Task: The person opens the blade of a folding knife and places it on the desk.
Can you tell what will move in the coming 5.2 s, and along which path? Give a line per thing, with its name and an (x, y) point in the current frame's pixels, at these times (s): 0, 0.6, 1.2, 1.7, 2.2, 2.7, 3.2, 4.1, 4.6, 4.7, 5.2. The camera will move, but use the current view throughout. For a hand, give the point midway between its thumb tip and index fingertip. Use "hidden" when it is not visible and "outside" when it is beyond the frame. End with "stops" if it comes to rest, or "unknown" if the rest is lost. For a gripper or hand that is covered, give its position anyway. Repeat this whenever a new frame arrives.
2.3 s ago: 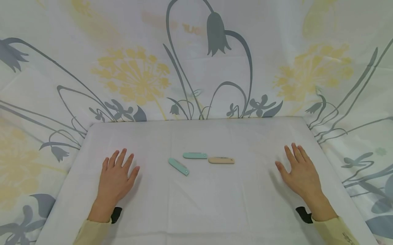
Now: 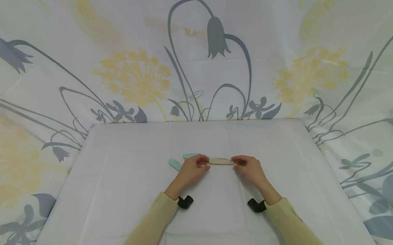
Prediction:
beige folding knife: (221, 161) (221, 164) (220, 166) (219, 169) (216, 172) (211, 176) (210, 177) (212, 178) (212, 179) stops
left hand: (211, 162) (211, 164) (211, 164) (211, 166) (211, 172) (209, 176) (208, 177) (207, 178) (204, 178) stops
right hand: (235, 162) (233, 164) (231, 166) (230, 169) (227, 172) (218, 173) (214, 174) (217, 170) (218, 165) (216, 163) (213, 163)

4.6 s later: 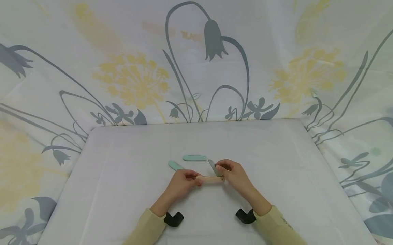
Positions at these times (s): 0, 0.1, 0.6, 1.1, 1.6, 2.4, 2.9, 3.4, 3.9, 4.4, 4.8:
beige folding knife: (211, 180) (211, 180) (211, 182) (208, 183) (204, 178) (205, 174) (205, 173) (201, 174) (201, 179) (201, 184) (200, 184)
left hand: (204, 179) (203, 179) (203, 182) (201, 179) (195, 175) (194, 180) (196, 181) (190, 177) (188, 180) stops
right hand: (217, 166) (216, 164) (213, 164) (217, 162) (225, 161) (229, 159) (230, 158) (228, 164) (230, 175) (230, 180) (230, 180)

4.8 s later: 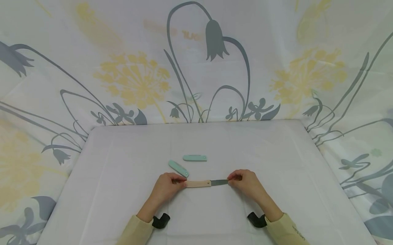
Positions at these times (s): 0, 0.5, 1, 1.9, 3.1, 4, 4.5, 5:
mint green folding knife: (179, 169) (179, 169) (179, 169) (179, 169) (179, 169) (179, 168) (183, 168) (191, 170)
left hand: (188, 182) (186, 181) (177, 170) (171, 161) (172, 162) (172, 160) (178, 164) (186, 169)
right hand: (230, 181) (230, 178) (224, 174) (199, 173) (189, 174) (189, 171) (195, 167) (203, 166)

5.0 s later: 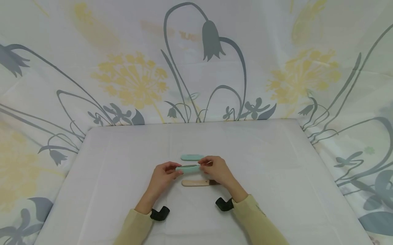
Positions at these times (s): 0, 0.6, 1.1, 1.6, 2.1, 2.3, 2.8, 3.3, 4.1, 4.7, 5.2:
mint green folding knife: (189, 169) (192, 169) (192, 169) (193, 169) (194, 168) stops
left hand: (184, 169) (191, 169) (192, 168) (192, 169) (192, 168) (193, 169) (192, 168) (193, 167) (191, 166) (189, 165) (188, 165)
right hand: (201, 165) (196, 164) (196, 165) (198, 165) (199, 162) (200, 160) (195, 158) (195, 160) (199, 157) (202, 155) (209, 154)

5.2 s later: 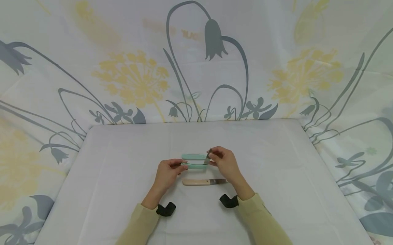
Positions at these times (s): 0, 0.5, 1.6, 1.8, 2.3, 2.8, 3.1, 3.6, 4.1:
mint green folding knife: (197, 166) (198, 166) (198, 164) (199, 164) (197, 163) (199, 167) (199, 170) (200, 174) (201, 175)
left hand: (189, 164) (189, 167) (190, 172) (190, 172) (187, 168) (185, 168) (186, 170) (187, 172) (187, 173)
right hand: (210, 154) (216, 154) (217, 151) (218, 150) (218, 152) (223, 160) (225, 166) (225, 171) (226, 172)

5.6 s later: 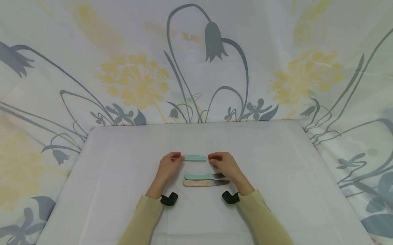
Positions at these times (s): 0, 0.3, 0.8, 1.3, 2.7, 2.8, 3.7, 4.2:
left hand: (184, 154) (186, 155) (187, 155) (190, 157) (194, 161) stops
right hand: (211, 158) (208, 158) (208, 157) (208, 157) (201, 158) (201, 158) (203, 155) (202, 154)

